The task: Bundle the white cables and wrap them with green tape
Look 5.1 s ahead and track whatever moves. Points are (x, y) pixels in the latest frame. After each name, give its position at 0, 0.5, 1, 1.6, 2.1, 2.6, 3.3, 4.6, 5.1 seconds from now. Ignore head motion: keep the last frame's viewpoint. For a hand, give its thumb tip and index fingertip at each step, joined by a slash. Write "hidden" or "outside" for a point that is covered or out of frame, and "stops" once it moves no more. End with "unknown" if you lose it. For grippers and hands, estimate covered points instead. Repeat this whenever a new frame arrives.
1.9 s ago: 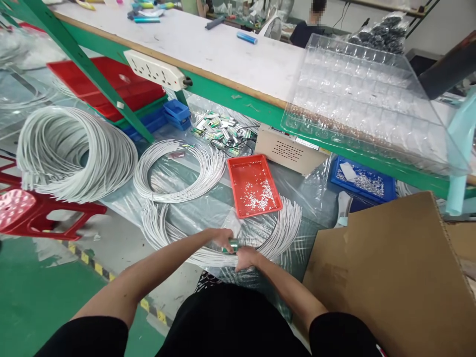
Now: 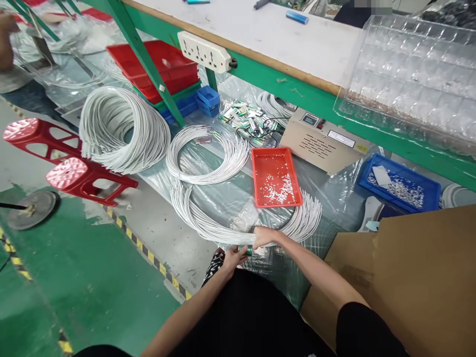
green tape roll: (246, 251) (246, 249) (250, 236) (249, 233) (249, 248) (248, 251) (246, 255) (248, 234) (250, 233)
left hand: (250, 244)/(248, 247) (248, 243)/(249, 246) (249, 239)/(249, 236) (248, 238)/(250, 231) (245, 253)/(253, 245) (243, 268)/(251, 255) (245, 257)/(251, 250) (245, 237)/(251, 228) (247, 240)/(250, 231)

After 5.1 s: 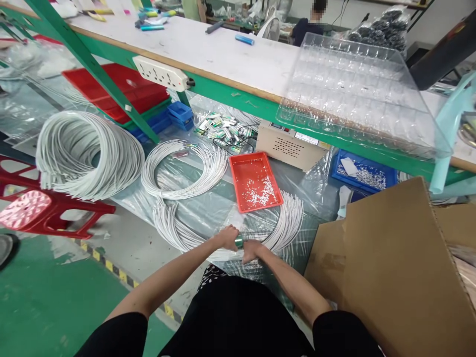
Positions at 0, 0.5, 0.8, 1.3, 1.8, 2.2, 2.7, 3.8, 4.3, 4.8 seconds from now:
green tape roll: (239, 242) (241, 257) (240, 260) (241, 265) (225, 240) (223, 221) (223, 221) (223, 221) hidden hidden
white cable bundle: (229, 255) (227, 254) (225, 254) (227, 253) (227, 251) (229, 249) (229, 245) outside outside outside
left hand: (234, 249)/(237, 240) (237, 262)/(243, 252) (236, 265)/(242, 256) (232, 270)/(240, 257) (227, 254)/(229, 239) (234, 238)/(236, 225) (228, 254)/(229, 237) outside outside outside
right hand: (243, 265)/(244, 252) (240, 257)/(244, 252) (241, 259)/(244, 253) (240, 254)/(242, 250) unknown

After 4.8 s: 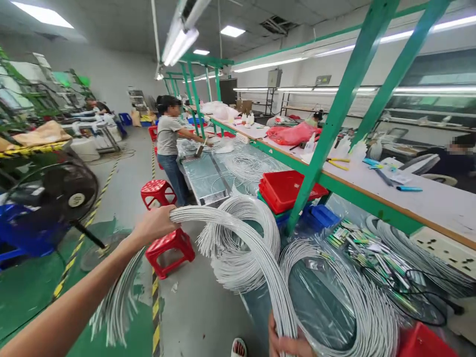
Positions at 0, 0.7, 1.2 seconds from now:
white cable bundle: (242, 228) (255, 198) (255, 197)
left hand: (180, 222)/(177, 219) (233, 197)/(234, 192) (235, 197)/(236, 190)
right hand: (280, 322)/(269, 313) (264, 227)/(270, 229) (262, 222)/(276, 220)

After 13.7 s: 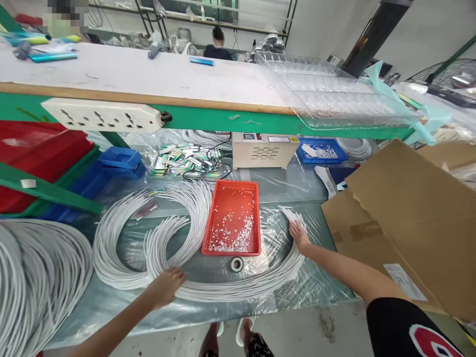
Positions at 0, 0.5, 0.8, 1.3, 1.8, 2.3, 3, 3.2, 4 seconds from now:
green tape roll: (237, 265) (238, 266) (238, 266) (223, 294) (240, 327) (235, 328) (231, 340) (232, 351) (227, 353)
white cable bundle: (227, 291) outside stops
left hand: (173, 299)/(187, 281) (179, 304)/(195, 279) (188, 347)/(198, 323) (182, 338)/(191, 309) outside/(221, 354) outside outside outside (216, 343)/(217, 350)
right hand: (291, 222)/(292, 216) (239, 270)/(246, 255) (233, 274)/(236, 258) (223, 309)/(209, 308) outside/(233, 330) outside/(223, 324) outside/(214, 355) outside/(214, 348) outside/(229, 343)

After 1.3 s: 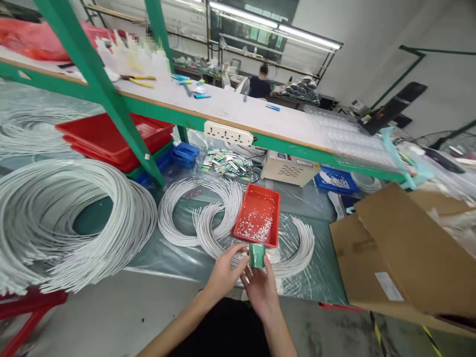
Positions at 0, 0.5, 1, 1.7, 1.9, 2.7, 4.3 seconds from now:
green tape roll: (257, 256) (276, 267) (275, 264) (270, 272) (269, 279) (255, 294) (259, 287)
white cable bundle: (274, 270) (274, 270) (274, 270) (274, 270) (274, 270) (274, 270) (258, 259)
left hand: (248, 257)/(250, 247) (274, 265)/(276, 262) (267, 271)/(271, 266) (267, 272)/(268, 278) (267, 271)/(266, 280) (259, 273)/(258, 279) (265, 252)/(264, 255)
right hand: (265, 256)/(254, 255) (288, 278)/(278, 259) (288, 276)/(275, 252) (285, 266)/(269, 265) (282, 266)/(266, 267) (264, 293)/(261, 283) (266, 273)/(267, 275)

